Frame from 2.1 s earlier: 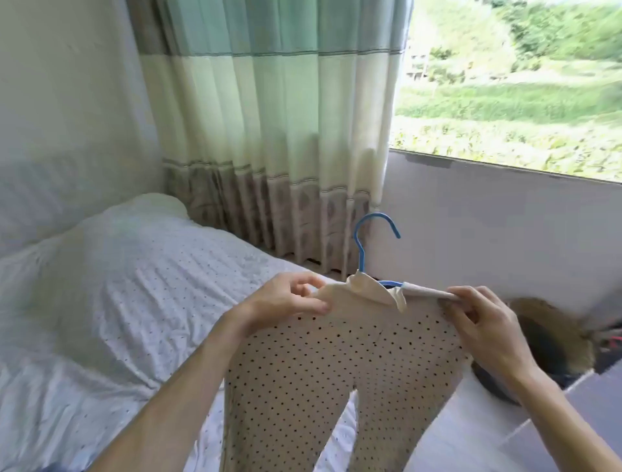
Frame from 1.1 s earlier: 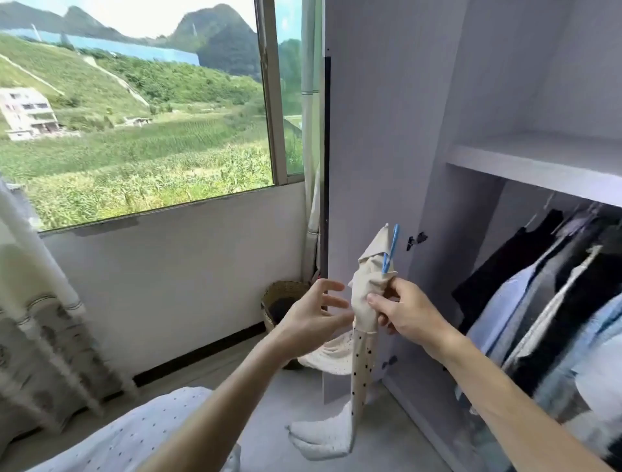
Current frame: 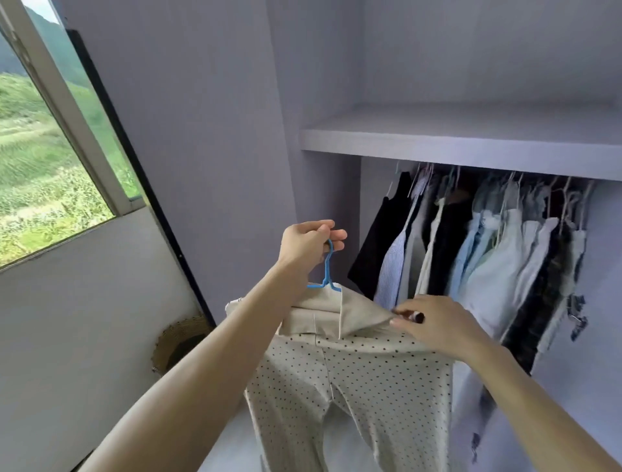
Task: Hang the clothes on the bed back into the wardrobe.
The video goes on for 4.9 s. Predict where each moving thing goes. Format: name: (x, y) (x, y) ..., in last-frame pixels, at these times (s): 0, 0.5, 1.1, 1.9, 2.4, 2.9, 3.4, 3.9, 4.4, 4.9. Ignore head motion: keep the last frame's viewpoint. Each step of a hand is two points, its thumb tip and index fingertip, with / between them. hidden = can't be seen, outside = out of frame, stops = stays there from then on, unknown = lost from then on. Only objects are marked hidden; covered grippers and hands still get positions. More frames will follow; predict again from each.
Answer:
cream polka-dot pants on blue hanger: (350, 375) (338, 309) (303, 273) (318, 240) (346, 230) (353, 240) (350, 245) (350, 247) (340, 232) hidden
left hand: (320, 229)/(332, 226) (328, 209)/(330, 206) (311, 194)/(311, 179) (285, 173)/(289, 147) (287, 173)/(290, 148) (288, 174)/(291, 152) (288, 176)/(291, 156) (288, 183)/(293, 160) (234, 314)/(237, 308) outside
right hand: (388, 319)/(387, 323) (385, 329)/(390, 328) (313, 279)/(316, 277) (331, 211)/(335, 211) (354, 196)/(355, 194) (360, 211)/(366, 210) (360, 219)/(368, 217) (357, 218)/(366, 220) (293, 267)/(290, 266) outside

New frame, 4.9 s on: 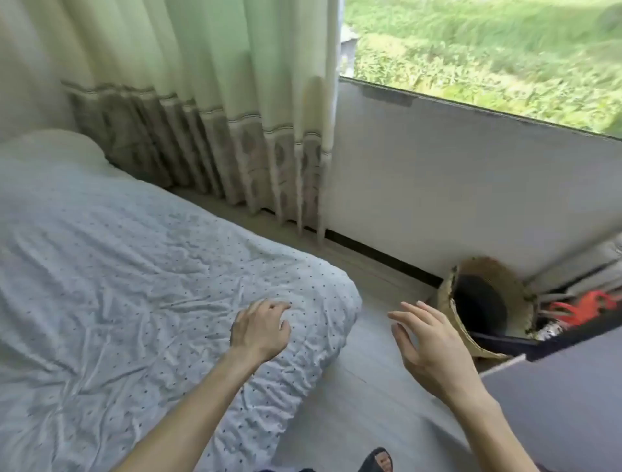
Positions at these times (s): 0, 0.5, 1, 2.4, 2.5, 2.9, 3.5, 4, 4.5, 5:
blue jeans on dark hanger: hidden outside outside outside outside outside outside outside (288, 383) (406, 414)
left hand: (289, 317)/(291, 301) outside outside outside outside outside outside outside (326, 230)/(323, 258) (491, 304)/(495, 318)
right hand: (393, 327)/(388, 315) (154, 397)/(146, 388) outside outside outside outside outside (102, 338)/(117, 324) (407, 257)/(408, 240) (469, 351)/(466, 374)

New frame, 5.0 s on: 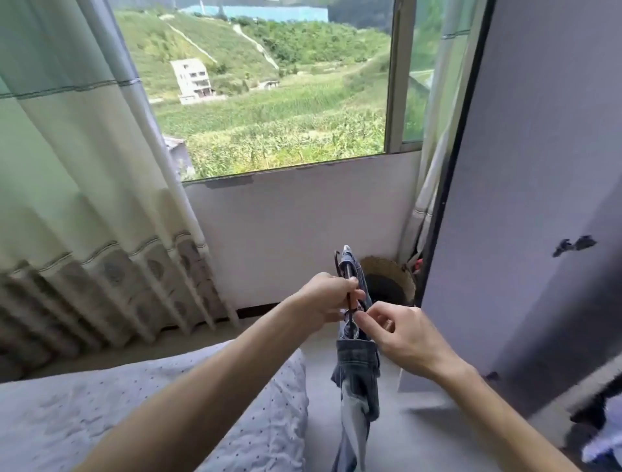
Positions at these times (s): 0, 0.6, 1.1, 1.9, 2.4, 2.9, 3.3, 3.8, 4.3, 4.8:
blue jeans on dark hanger: (357, 389) (436, 372) (556, 367) (571, 287) (606, 261) outside outside outside outside outside
left hand: (355, 282)/(361, 289) (476, 278)/(465, 276) (616, 269)/(600, 273) (604, 198)/outside (617, 141)/outside outside outside outside outside outside
right hand: (353, 315)/(366, 332) (507, 364)/(517, 375) outside outside outside outside outside outside outside outside

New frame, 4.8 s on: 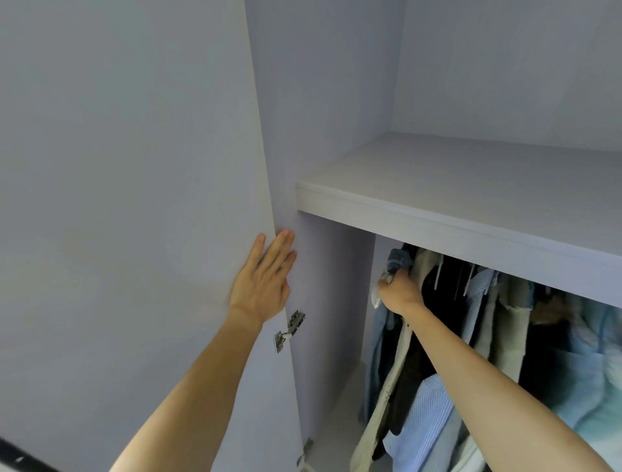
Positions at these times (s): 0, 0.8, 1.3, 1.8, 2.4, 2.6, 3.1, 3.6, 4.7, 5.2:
left hand: (290, 275)/(298, 240) outside unknown
right hand: (381, 281)/(394, 277) outside unknown

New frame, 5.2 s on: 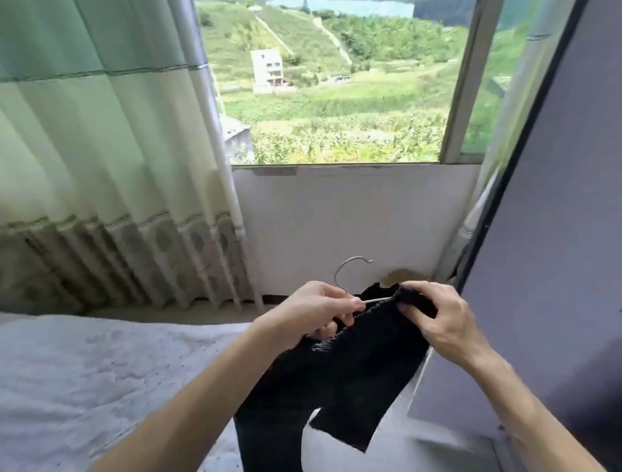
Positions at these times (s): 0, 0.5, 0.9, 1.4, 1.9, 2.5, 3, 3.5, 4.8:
black pants on white hanger: (335, 375) (429, 358) (522, 431) (603, 441) (590, 403) outside outside outside hidden
left hand: (362, 303)/(359, 317) (519, 307)/(514, 315) outside outside outside outside outside outside (267, 379)/(265, 368)
right hand: (401, 307)/(397, 290) (539, 318)/(545, 314) (544, 386)/(583, 442) (616, 429)/outside outside outside outside outside (350, 347)/(343, 337)

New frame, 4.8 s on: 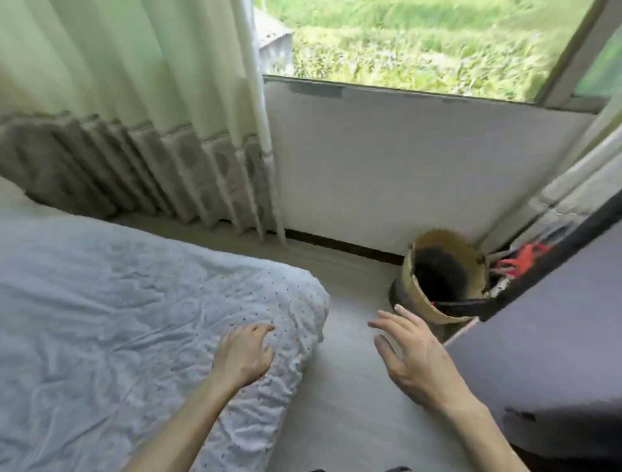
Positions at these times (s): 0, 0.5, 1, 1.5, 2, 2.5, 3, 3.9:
left hand: (273, 342)/(272, 326) outside outside outside outside outside outside (254, 425)/(245, 456)
right hand: (376, 335)/(367, 320) (140, 403)/(132, 394) outside outside outside outside outside (326, 455)/(328, 418)

